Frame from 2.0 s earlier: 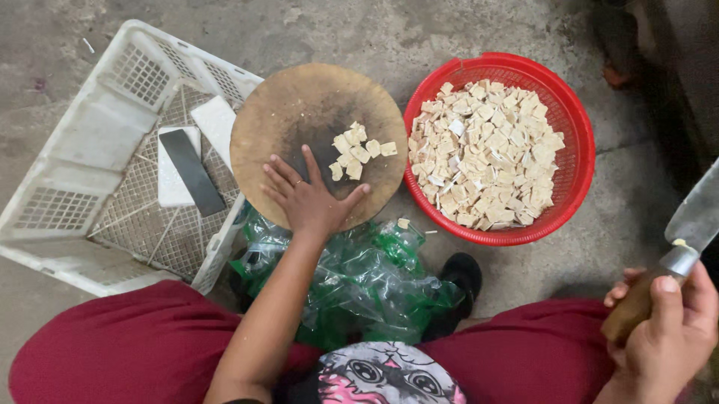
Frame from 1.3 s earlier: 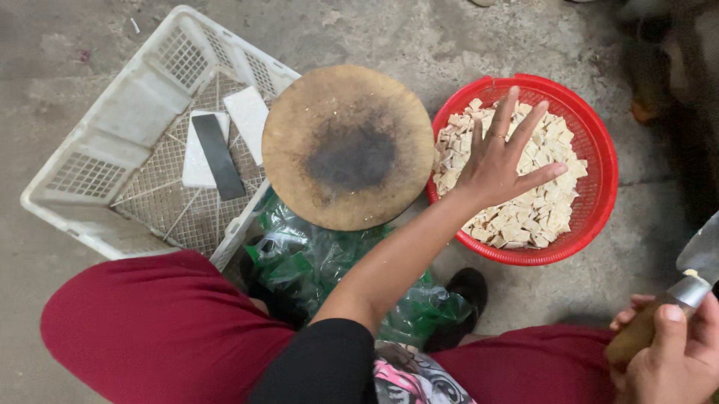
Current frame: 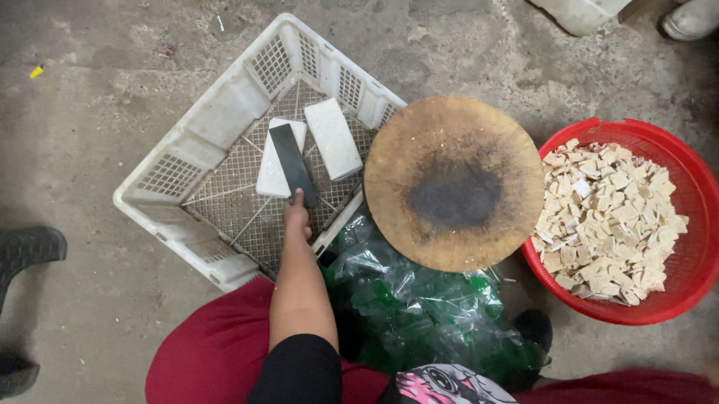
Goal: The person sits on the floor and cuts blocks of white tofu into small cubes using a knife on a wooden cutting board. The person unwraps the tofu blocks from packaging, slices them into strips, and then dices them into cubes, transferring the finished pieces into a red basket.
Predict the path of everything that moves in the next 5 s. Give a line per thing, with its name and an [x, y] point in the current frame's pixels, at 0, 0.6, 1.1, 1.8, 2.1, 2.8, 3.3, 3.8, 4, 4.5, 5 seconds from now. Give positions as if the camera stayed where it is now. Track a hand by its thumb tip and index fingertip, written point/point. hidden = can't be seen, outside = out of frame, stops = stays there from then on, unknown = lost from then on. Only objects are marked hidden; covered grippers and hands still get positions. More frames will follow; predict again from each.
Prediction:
knife with wooden handle: hidden hidden hidden outside outside [629, 271] [478, 230] [466, 221] [468, 220] [463, 211] [459, 187]
tofu block in green and white wrapper: [277, 159] [277, 159] [291, 165] [291, 155] [283, 159] [447, 167] [447, 166] [442, 168] [444, 167] [446, 168] [451, 162]
dark rectangular sharpening stone: [293, 165] [237, 204] stops
left hand: [298, 186]/[300, 198] [261, 175]/[221, 177] [306, 183]/[284, 185] [309, 170]/[280, 187] [300, 163]/[290, 166] [414, 213]/[422, 178] [419, 211]/[420, 163] [416, 213]/[431, 162] [417, 213]/[431, 163] [420, 212]/[432, 166] [426, 205]/[435, 163]
right hand: outside outside outside outside outside [612, 337]/[633, 322] [483, 273]/[498, 256] [479, 262]/[497, 262] [482, 261]/[500, 260] [477, 255]/[500, 255] [472, 227]/[491, 223]

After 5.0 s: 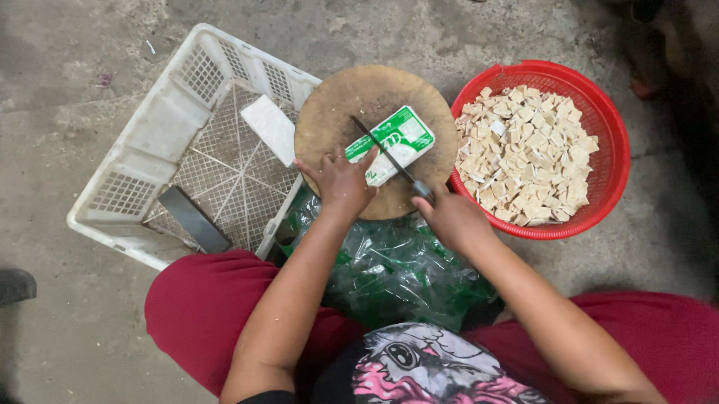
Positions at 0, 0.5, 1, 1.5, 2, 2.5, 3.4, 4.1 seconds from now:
knife with wooden handle: [399, 168] [459, 247] [429, 230] [416, 185] [409, 183] [383, 132] [523, 129] [421, 218]
tofu block in green and white wrapper: [386, 147] [383, 158] [384, 170] [385, 164] [382, 163] [378, 166] [388, 169] [363, 179]
left hand: [373, 192]/[373, 150] [379, 207]/[369, 157] [397, 234]/[370, 162] [393, 204]/[380, 177] [373, 143]/[358, 115] [377, 150]/[364, 123] [379, 143]/[364, 116] [334, 162]/[320, 133]
right hand: [417, 202]/[436, 196] [478, 300]/[486, 272] [450, 286]/[461, 257] [428, 243]/[444, 211] [422, 237]/[433, 213] [395, 179]/[405, 158] [517, 201]/[541, 181] [449, 273]/[462, 256]

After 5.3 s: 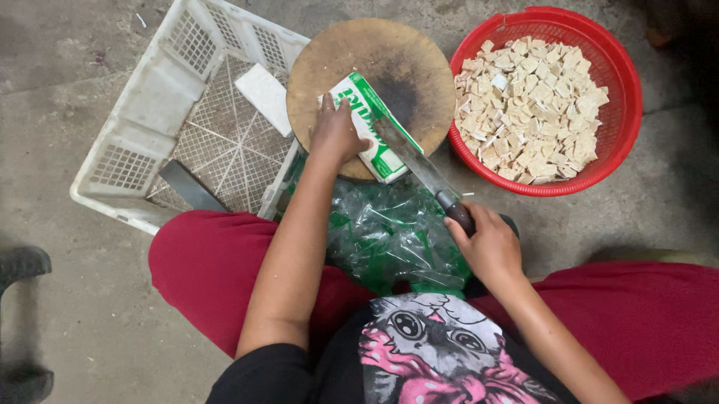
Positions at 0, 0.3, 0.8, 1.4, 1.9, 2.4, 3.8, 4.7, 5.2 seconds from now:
knife with wooden handle: [426, 175] [402, 141] [402, 145] [363, 103] [404, 136] [407, 136] [451, 113] [436, 110] [436, 110]
left hand: [371, 148]/[343, 100] [373, 153]/[346, 101] [344, 99]/[336, 83] [342, 101]/[330, 85] [346, 100]/[335, 84] [344, 96]/[332, 84] [336, 151]/[341, 128] [328, 132]/[333, 132] [340, 127]/[319, 129]
right hand: [449, 221]/[464, 205] [425, 191]/[439, 173] [429, 198]/[444, 168] [383, 152]/[395, 135] [439, 184]/[449, 161] [436, 189]/[447, 164] [462, 172]/[483, 142] [346, 171]/[349, 118] [354, 179]/[346, 139]

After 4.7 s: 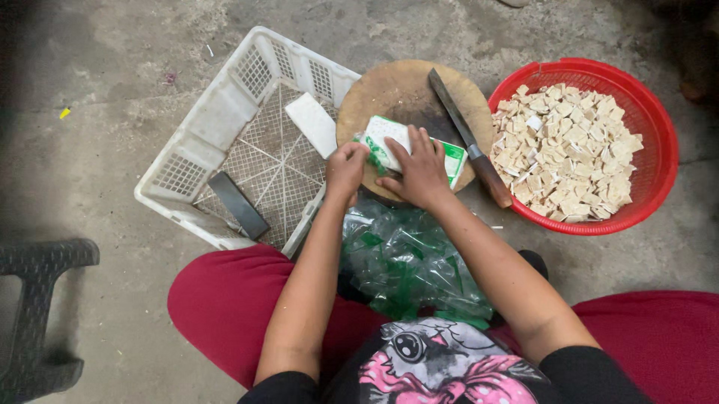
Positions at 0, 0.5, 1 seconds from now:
left hand: [365, 149]/[368, 150] [376, 146]/[356, 147] [353, 135]/[355, 143]
right hand: [378, 185]/[385, 138] [384, 193]/[381, 156] [378, 169]/[391, 128]

